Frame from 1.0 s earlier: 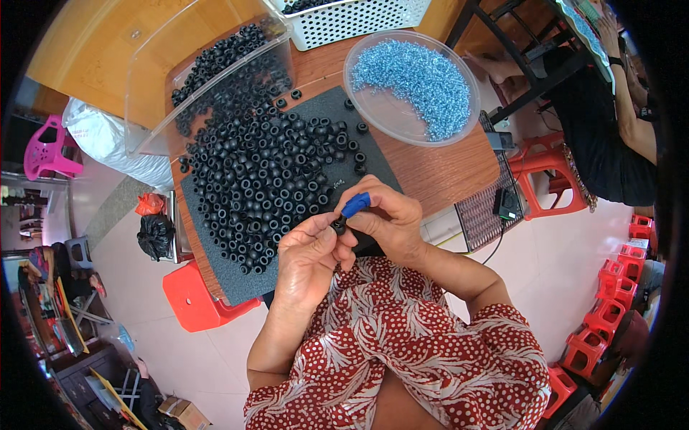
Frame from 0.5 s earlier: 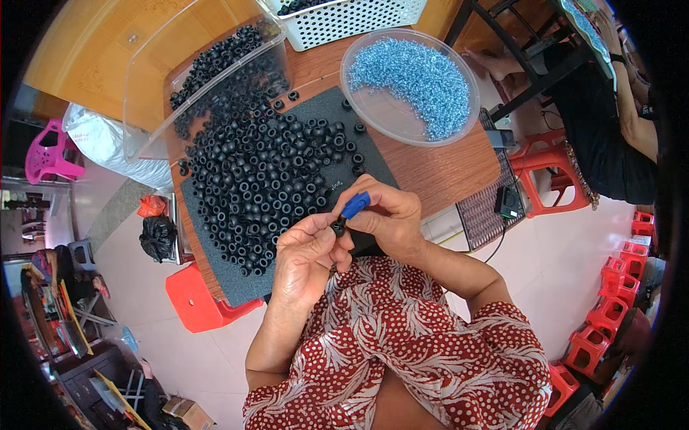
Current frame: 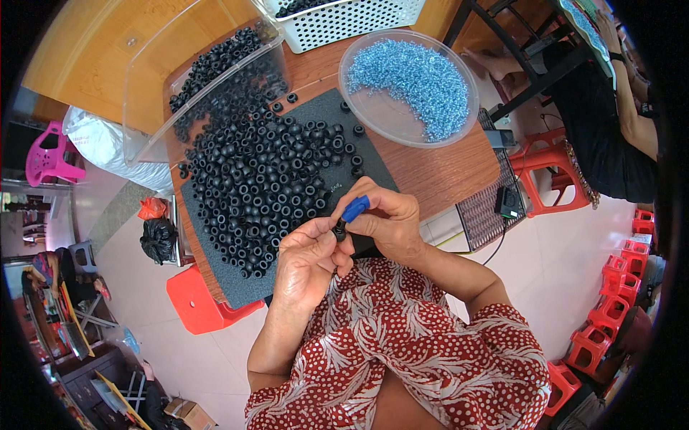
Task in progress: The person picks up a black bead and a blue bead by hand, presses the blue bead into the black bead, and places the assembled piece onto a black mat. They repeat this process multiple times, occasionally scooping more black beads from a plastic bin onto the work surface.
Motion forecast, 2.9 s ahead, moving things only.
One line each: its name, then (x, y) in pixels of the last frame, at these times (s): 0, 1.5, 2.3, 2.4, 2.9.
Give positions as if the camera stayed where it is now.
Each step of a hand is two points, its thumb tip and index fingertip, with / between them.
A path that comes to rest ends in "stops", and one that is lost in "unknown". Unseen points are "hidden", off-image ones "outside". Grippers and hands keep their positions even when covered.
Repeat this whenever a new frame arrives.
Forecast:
left hand: (328, 230)/(340, 220) (336, 219)/(337, 213) (340, 233)/(349, 226) (339, 231)/(349, 225) (332, 229)/(341, 221)
right hand: (348, 223)/(348, 215) (339, 232)/(353, 221) (354, 239)/(366, 234) (352, 239)/(366, 234) (343, 239)/(359, 233)

